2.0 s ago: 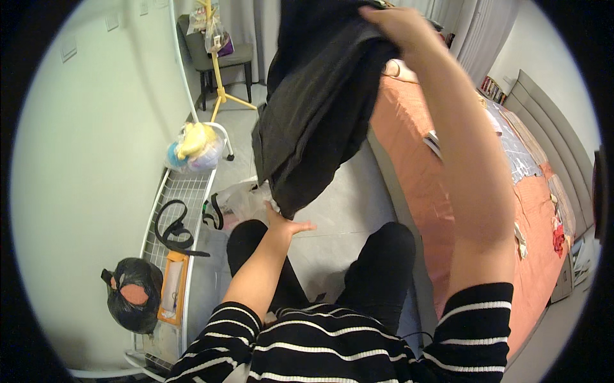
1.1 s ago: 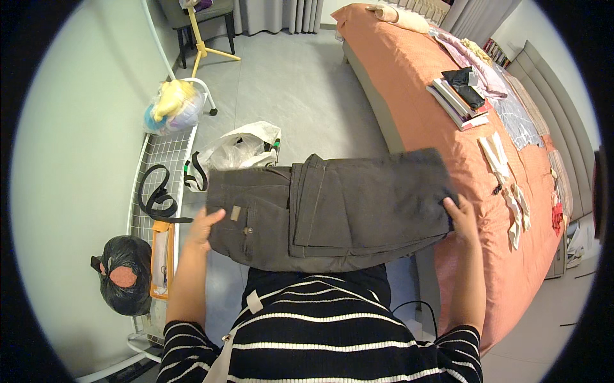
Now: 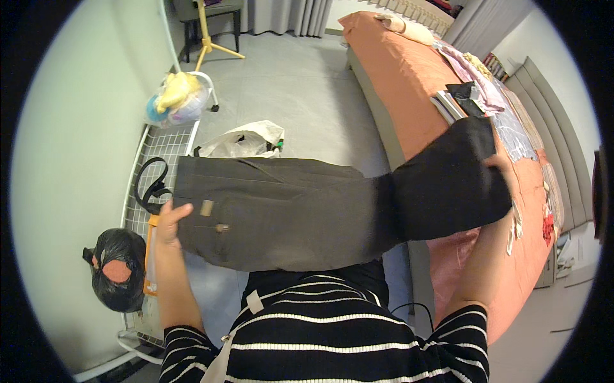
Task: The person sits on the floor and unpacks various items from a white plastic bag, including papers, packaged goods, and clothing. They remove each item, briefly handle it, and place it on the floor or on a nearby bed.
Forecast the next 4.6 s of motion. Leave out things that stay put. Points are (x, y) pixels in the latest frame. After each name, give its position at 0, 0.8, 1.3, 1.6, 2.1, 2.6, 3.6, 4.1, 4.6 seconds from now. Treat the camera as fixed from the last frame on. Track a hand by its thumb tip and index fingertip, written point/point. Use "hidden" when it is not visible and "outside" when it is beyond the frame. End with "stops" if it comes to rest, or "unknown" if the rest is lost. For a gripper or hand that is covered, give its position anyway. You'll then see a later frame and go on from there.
dark grey trousers: (331, 211) (288, 221) (279, 216) (277, 217) (360, 187) (308, 200) (325, 191) (292, 209) (286, 206)
left hand: (189, 206)/(192, 189) (133, 200)/(146, 193) (138, 197)/(150, 192) (140, 194)/(153, 190) (235, 201)/(235, 193) (237, 203)/(240, 196) (208, 199)/(224, 187) (175, 207)/(192, 194) (235, 192)/(253, 169)
right hand: (484, 162)/(475, 153) (397, 172)/(394, 152) (388, 206)/(399, 195) (390, 215)/(389, 218) (459, 142)/(455, 124) (380, 174)/(379, 181) (434, 157)/(429, 146) (403, 183)/(391, 163) (342, 203)/(325, 201)

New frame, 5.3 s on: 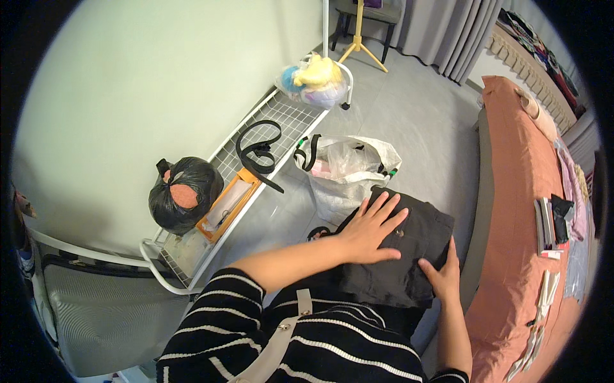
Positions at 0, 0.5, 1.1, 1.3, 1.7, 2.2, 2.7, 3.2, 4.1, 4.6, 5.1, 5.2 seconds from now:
dark grey trousers: (403, 251) (399, 246) (472, 245) (545, 226) (558, 220) (561, 224) stops
white tote bag with green and black print: (345, 172) (345, 172) (345, 172) (345, 172) (345, 172) (345, 172) (345, 172) (345, 172) (358, 167) (357, 178) (361, 127) (366, 130)
left hand: (396, 257)/(401, 212) (378, 238)/(370, 203) (453, 193)/(468, 212) (491, 184)/(512, 219) (474, 195)/(481, 217) (393, 186)/(396, 185) (212, 204)/(198, 196) (291, 178)/(279, 173) (317, 159)/(320, 148) (333, 172)/(341, 165) (361, 159)/(364, 146) (357, 156)/(365, 148)
right hand: (422, 264)/(452, 235) (413, 275)/(418, 259) (491, 276)/(489, 262) (556, 264)/(555, 251) (565, 239)/(560, 240) (526, 225)/(544, 223) (409, 183)/(419, 158) (371, 193)/(370, 183) (376, 227)/(363, 215) (371, 217)/(367, 214) (376, 155)/(374, 143) (383, 154)/(377, 135)

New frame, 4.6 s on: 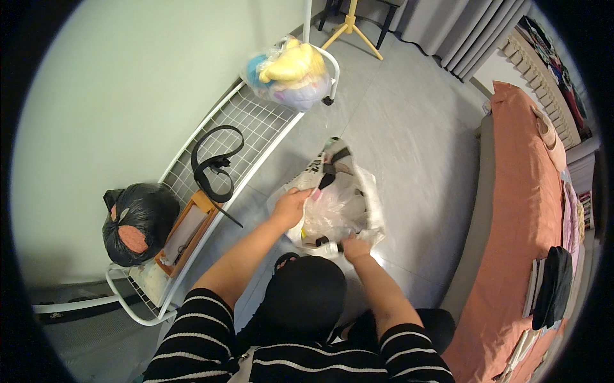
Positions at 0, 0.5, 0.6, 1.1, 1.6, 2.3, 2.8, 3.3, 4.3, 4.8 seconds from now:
white tote bag with green and black print: (334, 201) (342, 153) (349, 157) (397, 162) (493, 243) hidden hidden hidden outside outside
left hand: (304, 200)/(313, 190) (338, 201)/(344, 184) (334, 193)/(344, 184) (376, 172)/(391, 168) (442, 313)/(480, 252) unknown
right hand: (348, 243)/(344, 238) (359, 195)/(358, 180) (368, 195)/(364, 170) (418, 191)/(416, 178) (516, 256)/(513, 229) unknown

